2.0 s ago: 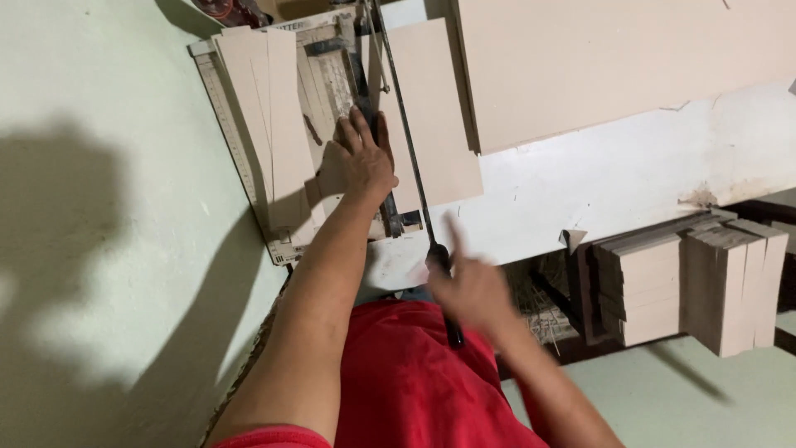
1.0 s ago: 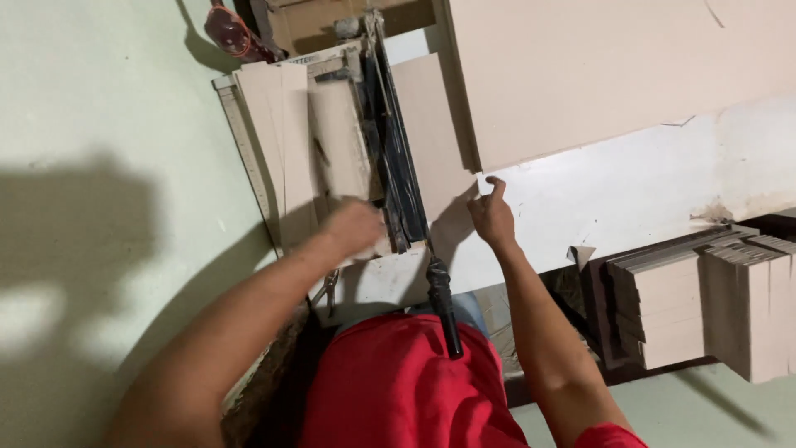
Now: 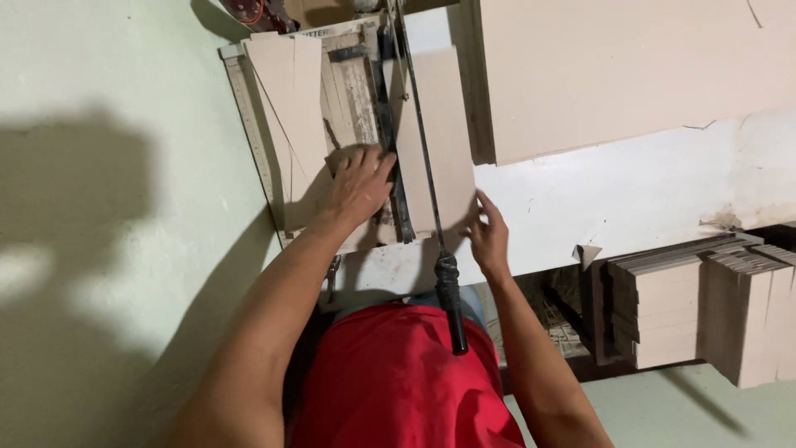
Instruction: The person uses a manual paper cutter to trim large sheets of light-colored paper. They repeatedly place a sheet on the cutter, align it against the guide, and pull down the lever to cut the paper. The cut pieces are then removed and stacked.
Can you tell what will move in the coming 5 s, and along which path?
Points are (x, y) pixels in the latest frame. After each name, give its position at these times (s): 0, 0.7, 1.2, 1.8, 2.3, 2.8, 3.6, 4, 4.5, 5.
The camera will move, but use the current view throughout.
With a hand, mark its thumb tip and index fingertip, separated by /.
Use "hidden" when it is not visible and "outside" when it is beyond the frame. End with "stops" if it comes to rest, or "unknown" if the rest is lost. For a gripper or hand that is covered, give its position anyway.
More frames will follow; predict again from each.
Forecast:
black paper cutter lever: (434, 205) (432, 207) (428, 192) (430, 205) (430, 205) (430, 205) (424, 180) (422, 182) (431, 205) (431, 205)
small beige paper sheet: (433, 142) (430, 128) (441, 125) (441, 125) (435, 123) (417, 132) (429, 129) (443, 119) (443, 119) (444, 142)
narrow beige paper strip: hidden hidden (410, 130) (407, 139) (317, 155) (310, 147) hidden hidden hidden hidden
narrow beige paper strip: hidden hidden hidden hidden hidden hidden hidden (403, 129) (384, 140) (319, 153)
left hand: (392, 182)/(393, 156) (407, 191)/(396, 130) (409, 192)/(397, 128) (394, 192)/(403, 191) (335, 223)/(338, 203) (398, 186)/(397, 141) (408, 197)/(398, 132) (407, 196)/(395, 132) (396, 225)/(392, 236) (332, 198)/(335, 195)
right hand: (474, 217)/(481, 191) (408, 291)/(446, 239) (429, 282)/(444, 248) (457, 227)/(463, 216) (451, 189)/(467, 165) (445, 179)/(446, 160) (430, 275)/(443, 243) (432, 275)/(444, 240) (449, 188)/(464, 185) (450, 183)/(459, 178)

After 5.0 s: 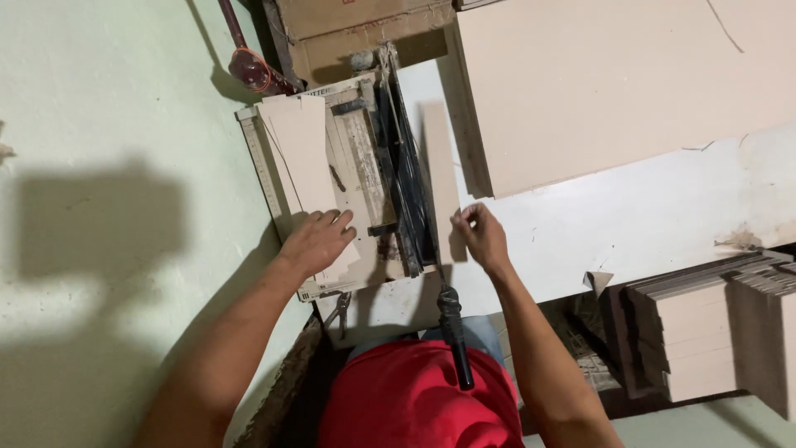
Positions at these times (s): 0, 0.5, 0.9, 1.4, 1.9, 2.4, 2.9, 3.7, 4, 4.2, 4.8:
small beige paper sheet: (443, 182) (410, 182) (408, 178) (411, 176) (409, 176) (393, 195) (297, 211) hidden hidden hidden hidden
large beige paper sheet: (628, 85) (628, 85) (628, 85) (628, 85) (628, 85) (628, 85) (628, 85) (628, 85) (628, 85) (690, 85) (719, 80)
left hand: (339, 240)/(343, 237) (389, 231)/(387, 222) (411, 217)/(395, 169) (409, 228)/(396, 175) (417, 223)/(401, 169) (406, 240)/(404, 236) (329, 225)/(335, 220) (316, 191)/(271, 165) (407, 162)/(372, 132) (516, 170)/(481, 139) (527, 160)/(521, 168)
right hand: (452, 219)/(460, 214) (432, 224)/(430, 198) (437, 213)/(426, 195) (420, 320)/(454, 265) (427, 321)/(450, 280) (429, 336)/(441, 289) (425, 338)/(439, 291) (560, 201)/(574, 200) (564, 168)/(567, 175) (563, 163)/(567, 173) (577, 166)/(609, 174)

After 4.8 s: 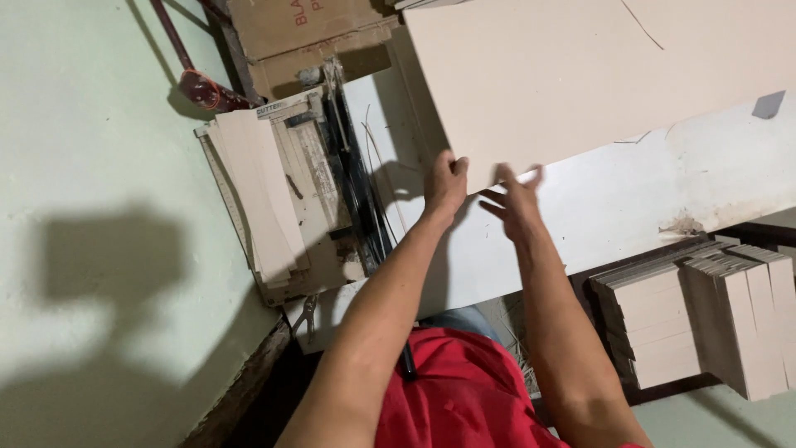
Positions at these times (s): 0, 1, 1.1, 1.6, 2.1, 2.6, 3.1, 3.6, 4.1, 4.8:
large beige paper sheet: (597, 77) (540, 177) (531, 168) (491, 128) (493, 136) (511, 133) (511, 133) (522, 148) (503, 129) (522, 125)
narrow beige paper strip: hidden hidden hidden hidden hidden (353, 175) (338, 194) (266, 193) (262, 187) hidden
left hand: (460, 160)/(458, 168) (334, 249)/(334, 243) (335, 245)/(335, 239) (355, 212)/(339, 175) (361, 223)/(344, 169) (359, 224)/(345, 169) (354, 246)/(358, 256) (298, 239)/(291, 224) (364, 224)/(345, 173) (363, 226)/(346, 171)
right hand: (504, 162)/(540, 169) (466, 265)/(468, 278) (454, 261)/(453, 275) (431, 229)/(429, 234) (390, 269)/(402, 259) (392, 310)/(399, 273) (438, 253)/(442, 252) (475, 232)/(476, 244) (440, 220)/(443, 236) (390, 307)/(399, 269)

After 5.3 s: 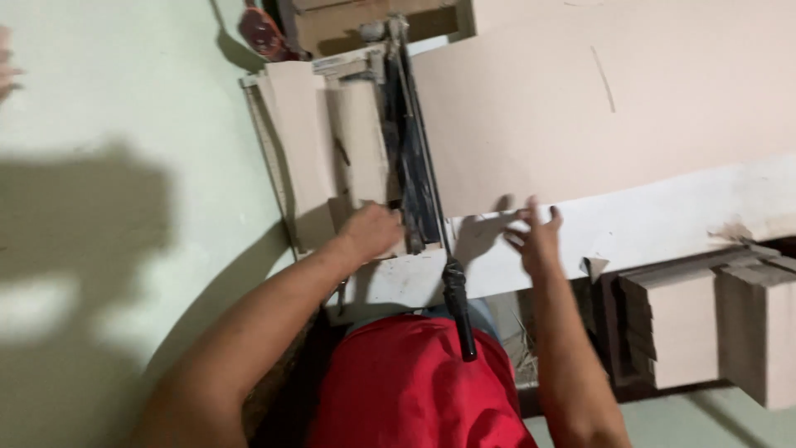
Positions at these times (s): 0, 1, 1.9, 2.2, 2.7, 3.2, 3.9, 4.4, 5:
large beige paper sheet: (603, 106) (584, 116) (617, 116) (613, 126) (589, 117) (580, 123) (588, 114) (604, 105) (616, 118)
narrow beige paper strip: (362, 152) (320, 149) hidden hidden hidden hidden hidden hidden hidden
narrow beige paper strip: hidden hidden (374, 156) (323, 152) (319, 149) hidden hidden hidden hidden
narrow beige paper strip: hidden hidden hidden hidden hidden hidden hidden (415, 132) (329, 156)
left hand: (390, 232)/(389, 237) (415, 201)/(403, 144) (398, 227)/(400, 231) (333, 211)/(344, 207) (424, 199)/(405, 140) (421, 201)/(408, 143) (416, 205)/(404, 142) (417, 195)/(409, 141) (338, 222)/(347, 221)
right hand: (532, 196)/(547, 206) (431, 277)/(461, 237) (530, 213)/(541, 219) (555, 210)/(552, 224) (515, 203)/(509, 215) (509, 206)/(497, 220) (441, 305)/(477, 246) (438, 300)/(465, 252) (537, 203)/(542, 215)

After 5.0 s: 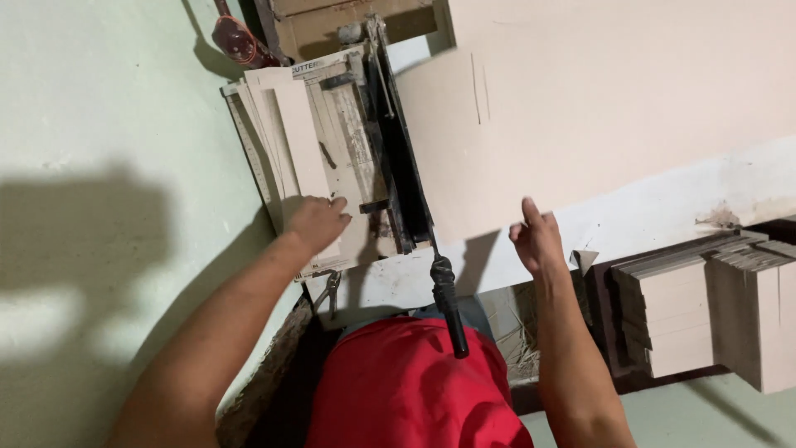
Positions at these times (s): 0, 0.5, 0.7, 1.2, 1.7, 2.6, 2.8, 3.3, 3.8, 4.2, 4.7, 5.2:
black paper cutter lever: (427, 212) (427, 212) (427, 212) (420, 194) (429, 212) (429, 212) (429, 212) (419, 190) (422, 218) stops
large beige paper sheet: (597, 112) (581, 106) (577, 104) (591, 104) (591, 104) (578, 99) (577, 100) (593, 93) (593, 93) (593, 93) (599, 111) (575, 121)
narrow beige paper strip: hidden hidden hidden (397, 146) (363, 155) (273, 167) (273, 167) (273, 167) (273, 167) hidden hidden hidden
narrow beige paper strip: hidden hidden hidden hidden hidden hidden hidden (394, 139) (380, 154) (281, 140) (284, 148) (286, 149)
left hand: (326, 226)/(336, 225) (411, 204)/(388, 151) (403, 204)/(386, 151) (405, 207)/(390, 146) (377, 229)/(377, 239) (413, 198)/(392, 139) (424, 203)/(387, 142) (406, 204)/(389, 142) (402, 236)/(395, 244) (312, 222)/(316, 225) (317, 221)/(314, 210) (394, 203)/(387, 159)
right hand: (524, 200)/(530, 212) (481, 204)/(475, 221) (452, 226)/(460, 232) (432, 282)/(443, 247) (515, 198)/(531, 204) (489, 195)/(484, 207) (458, 221)/(464, 228) (432, 278)/(444, 244) (439, 231)/(433, 204) (428, 230)/(426, 215) (523, 208)/(525, 217) (490, 213)/(484, 223)

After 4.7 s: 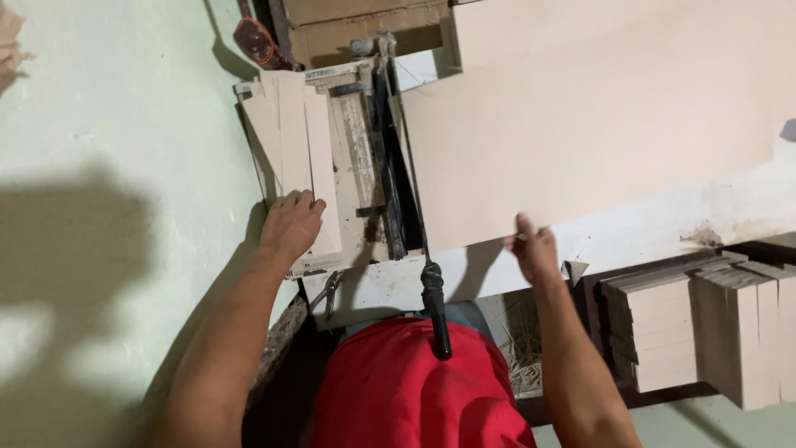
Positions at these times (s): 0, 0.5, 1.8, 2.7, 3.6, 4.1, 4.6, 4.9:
black paper cutter lever: (420, 218) (420, 218) (420, 218) (420, 218) (420, 218) (420, 218) (420, 213) (416, 196)
large beige paper sheet: (591, 131) (569, 137) (572, 133) (574, 141) (578, 162) (548, 131) (548, 128) (556, 126)
narrow beige paper strip: hidden hidden (396, 162) (321, 156) (321, 156) hidden hidden hidden
left hand: (319, 219)/(316, 209) (395, 205)/(390, 163) (387, 190)/(402, 187) (363, 223)/(361, 216) (379, 212)/(382, 209) (403, 201)/(390, 151) stops
right hand: (518, 218)/(519, 227) (486, 221)/(480, 231) (447, 265)/(448, 246) (501, 230)/(504, 238) (519, 244)/(525, 254) (484, 215)/(482, 222) (397, 294)/(431, 252) (418, 281)/(430, 253)

